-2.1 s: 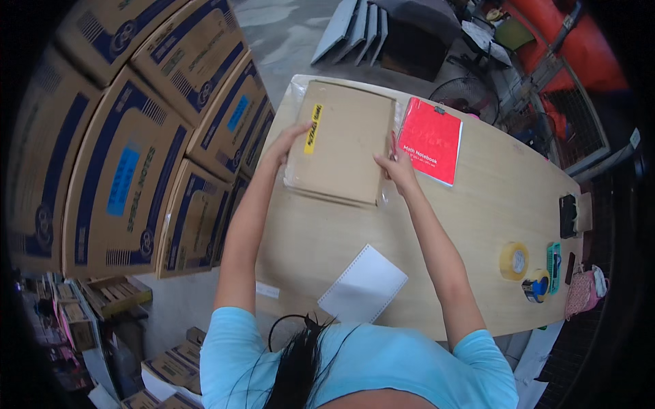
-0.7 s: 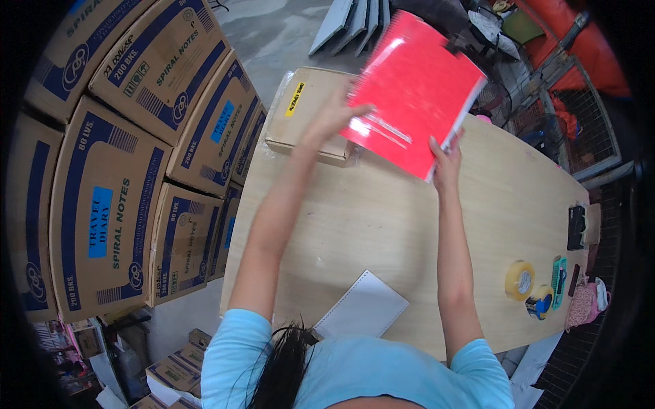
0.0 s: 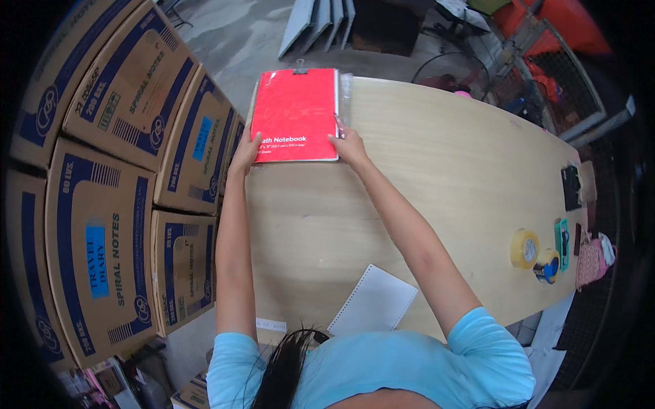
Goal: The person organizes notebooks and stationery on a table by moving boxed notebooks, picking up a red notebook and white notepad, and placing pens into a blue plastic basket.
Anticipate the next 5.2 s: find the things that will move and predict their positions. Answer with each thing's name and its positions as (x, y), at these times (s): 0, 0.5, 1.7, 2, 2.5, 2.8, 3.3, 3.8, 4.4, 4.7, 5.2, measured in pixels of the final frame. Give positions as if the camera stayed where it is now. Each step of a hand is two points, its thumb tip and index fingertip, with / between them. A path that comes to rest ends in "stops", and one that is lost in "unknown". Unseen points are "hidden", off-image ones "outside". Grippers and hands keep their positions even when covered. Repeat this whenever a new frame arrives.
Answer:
slim red and white pen: (339, 126) (437, 206) (539, 348) (570, 314) (576, 253) (576, 253) (576, 253) (576, 253) (576, 253) (561, 245) (588, 228)
smartphone in dark red case: (577, 239) (577, 239) (577, 239) (577, 239) (577, 239) (574, 232) (607, 252) hidden hidden hidden hidden
left hand: (260, 132)/(254, 122) (375, 171)/(366, 133) (519, 353)/(529, 338) (536, 335)/(541, 321) (551, 297)/(554, 280) (560, 288)/(561, 271) (583, 279)/(585, 267) (574, 285)/(574, 271) (561, 287)/(559, 274) (562, 283)/(559, 271) (562, 275)/(560, 263)
right hand: (326, 137)/(335, 118) (440, 188)/(425, 184) (521, 349)/(528, 341) (553, 317)/(558, 310) (567, 245)/(574, 239) (565, 241)/(575, 233) (607, 259)/(610, 253) (585, 253)/(584, 250) (570, 248)/(570, 243) (547, 235)/(547, 226) (577, 220)/(574, 216)

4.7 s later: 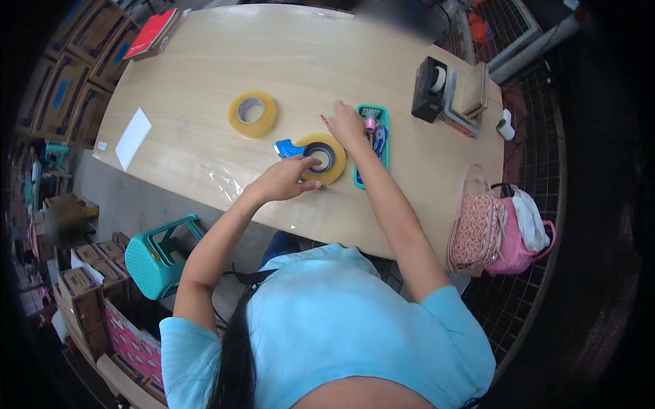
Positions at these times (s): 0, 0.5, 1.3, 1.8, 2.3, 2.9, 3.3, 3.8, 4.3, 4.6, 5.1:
slim red and white pen: (325, 121) (386, 95) (420, 161) (430, 175) stops
flat black rectangular case: (362, 136) (362, 136) (354, 131) (334, 116) (321, 119) (329, 121) (369, 134) (374, 127) (367, 132) stops
blue correction tape: (380, 138) (380, 138) (408, 156) (410, 171) stops
pink stamp with gray cap: (369, 121) (369, 121) (369, 121) (369, 121) (366, 123) (377, 118) (437, 153) (404, 150) (396, 157) (403, 160) (402, 165)
bunch of red and blue pens: (368, 148) (368, 148) (368, 148) (368, 148) (364, 149) (381, 120) (432, 173) (407, 172) (404, 180) (408, 186) (407, 190)
left hand: (318, 186)/(319, 164) (288, 152)/(294, 135) (348, 123)/(343, 116) (328, 107)/(325, 102) (315, 109)/(313, 105) (324, 111)/(320, 105) (363, 129)/(364, 109) (384, 145)/(376, 131) (362, 165)/(371, 158) (367, 167)/(374, 166) (366, 168)/(367, 167)
right hand: (328, 120)/(336, 111) (389, 99)/(392, 100) (411, 159)/(419, 155) (367, 150)/(377, 145) (352, 146)/(362, 149) (374, 124)/(385, 111) (446, 162)/(444, 152) (407, 157)/(410, 154) (393, 168)/(400, 160) (400, 170)/(405, 165) (403, 174)/(406, 169)

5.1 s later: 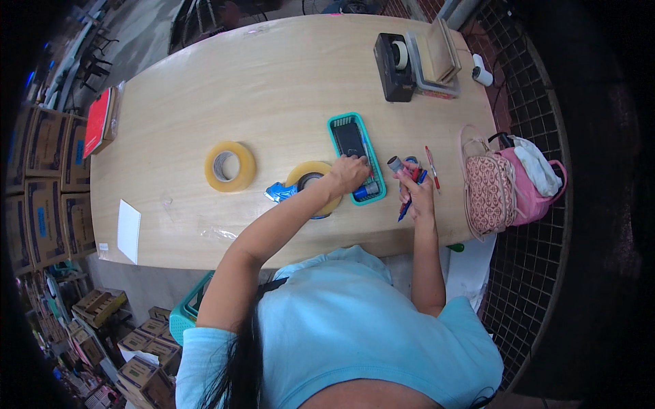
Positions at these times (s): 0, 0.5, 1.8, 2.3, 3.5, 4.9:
pink stamp with gray cap: (398, 168) (402, 168) (418, 168) (382, 171) (341, 222) (311, 223)
bunch of red and blue pens: (412, 191) (416, 197) (431, 199) (404, 191) (373, 191) (346, 156)
left hand: (362, 174)/(362, 171) (362, 179)/(362, 175) (361, 178)/(367, 174) (345, 144)/(370, 154) (372, 192)/(366, 203) (337, 193)/(337, 184)
right hand: (401, 172)/(402, 164) (404, 173)/(406, 165) (423, 172)/(424, 164) (384, 174)/(382, 163) (392, 165)/(377, 158) (367, 152)/(363, 134)

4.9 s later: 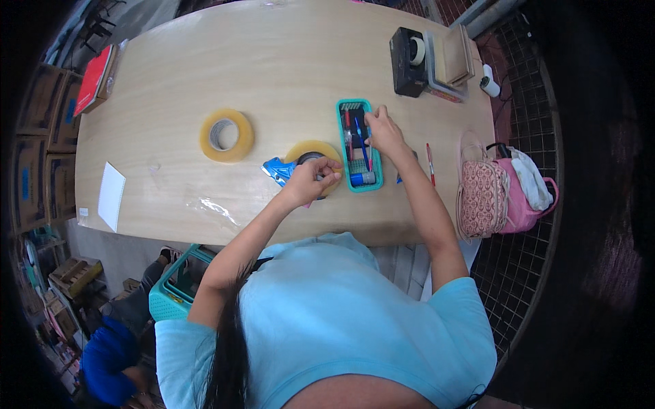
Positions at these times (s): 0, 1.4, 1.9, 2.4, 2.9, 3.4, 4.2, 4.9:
slim red and white pen: (431, 165) (431, 165) (431, 165) (396, 148) (368, 136) (368, 123) (360, 125) (354, 127)
blue correction tape: (412, 158) hidden (410, 168) (404, 173) (405, 171) (394, 170) (366, 162) (363, 162)
blue stamp with gray cap: (362, 179) (362, 179) (367, 177) (369, 144) (354, 106) stops
bunch of red and blue pens: (356, 138) (356, 130) (356, 130) (356, 130) (356, 130) (356, 130) (343, 115) (349, 129)
left hand: (337, 175)/(337, 167) (338, 150)/(338, 140) (359, 174)/(361, 167) (358, 154)/(358, 145) (362, 175)/(359, 174) (366, 157)/(373, 152) (376, 139)/(381, 133) (367, 159)/(373, 155)
right hand: (370, 139)/(368, 121) (378, 145)/(383, 145) (405, 162)/(423, 155) (410, 173)/(420, 163) (411, 169)/(422, 159) (400, 171)/(410, 160) (374, 162)/(378, 146) (399, 170)/(403, 163)

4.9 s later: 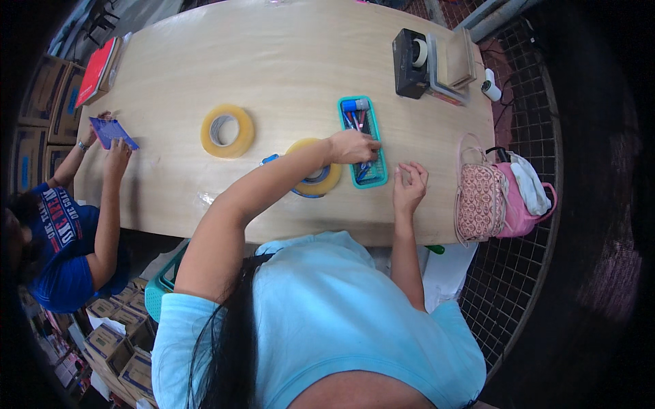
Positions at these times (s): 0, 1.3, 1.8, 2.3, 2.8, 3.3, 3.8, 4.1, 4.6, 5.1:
pink stamp with gray cap: hidden (258, 164) (244, 180) hidden hidden hidden hidden hidden (239, 222) (253, 187)
left hand: (366, 159)/(373, 155) (279, 156)/(279, 142) (263, 172)/(260, 155) (252, 191)/(247, 175) (231, 184)/(226, 171) (233, 187)/(227, 174) (235, 208)/(228, 193) (245, 216)/(237, 202) (254, 210)/(249, 196) (274, 178)/(273, 161)
right hand: (398, 171)/(403, 165) (364, 148)/(371, 143) (375, 142)/(378, 134) (367, 132)/(381, 133) (370, 117)/(383, 113) (375, 118)/(385, 112) (370, 116)/(377, 110) (368, 109)/(379, 107) (376, 115)/(382, 112) (374, 135)/(380, 135)

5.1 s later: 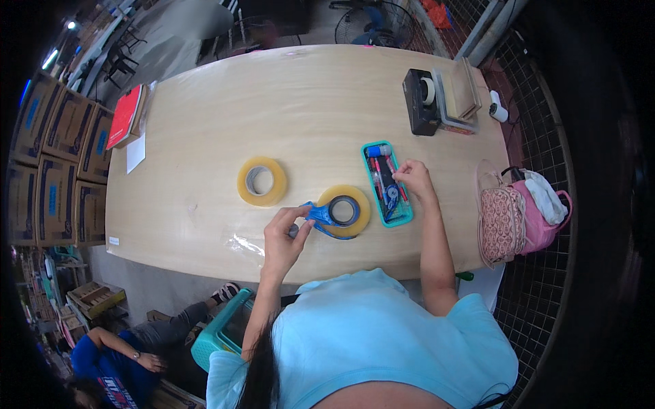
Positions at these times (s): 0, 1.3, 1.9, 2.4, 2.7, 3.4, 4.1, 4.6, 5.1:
pink stamp with gray cap: (293, 231) hidden hidden (376, 217) (401, 207) (396, 208) (391, 205) stops
blue stamp with gray cap: (378, 151) (410, 185) (391, 214) stops
left hand: (311, 222)/(309, 207) (335, 224)/(337, 211) (373, 234)/(379, 217) (375, 203)/(369, 190) (390, 207)/(389, 189) (377, 203)/(390, 196) (378, 181)/(381, 170) (296, 188)/(290, 173) (289, 208)/(282, 194)
right hand: (396, 175)/(401, 174) (409, 191)/(410, 172) (400, 210)/(407, 211) (378, 213)/(376, 192) (402, 213)/(404, 190) (405, 211)/(402, 197) (405, 192)/(406, 185) (380, 176)/(389, 164) (395, 169)/(400, 159)

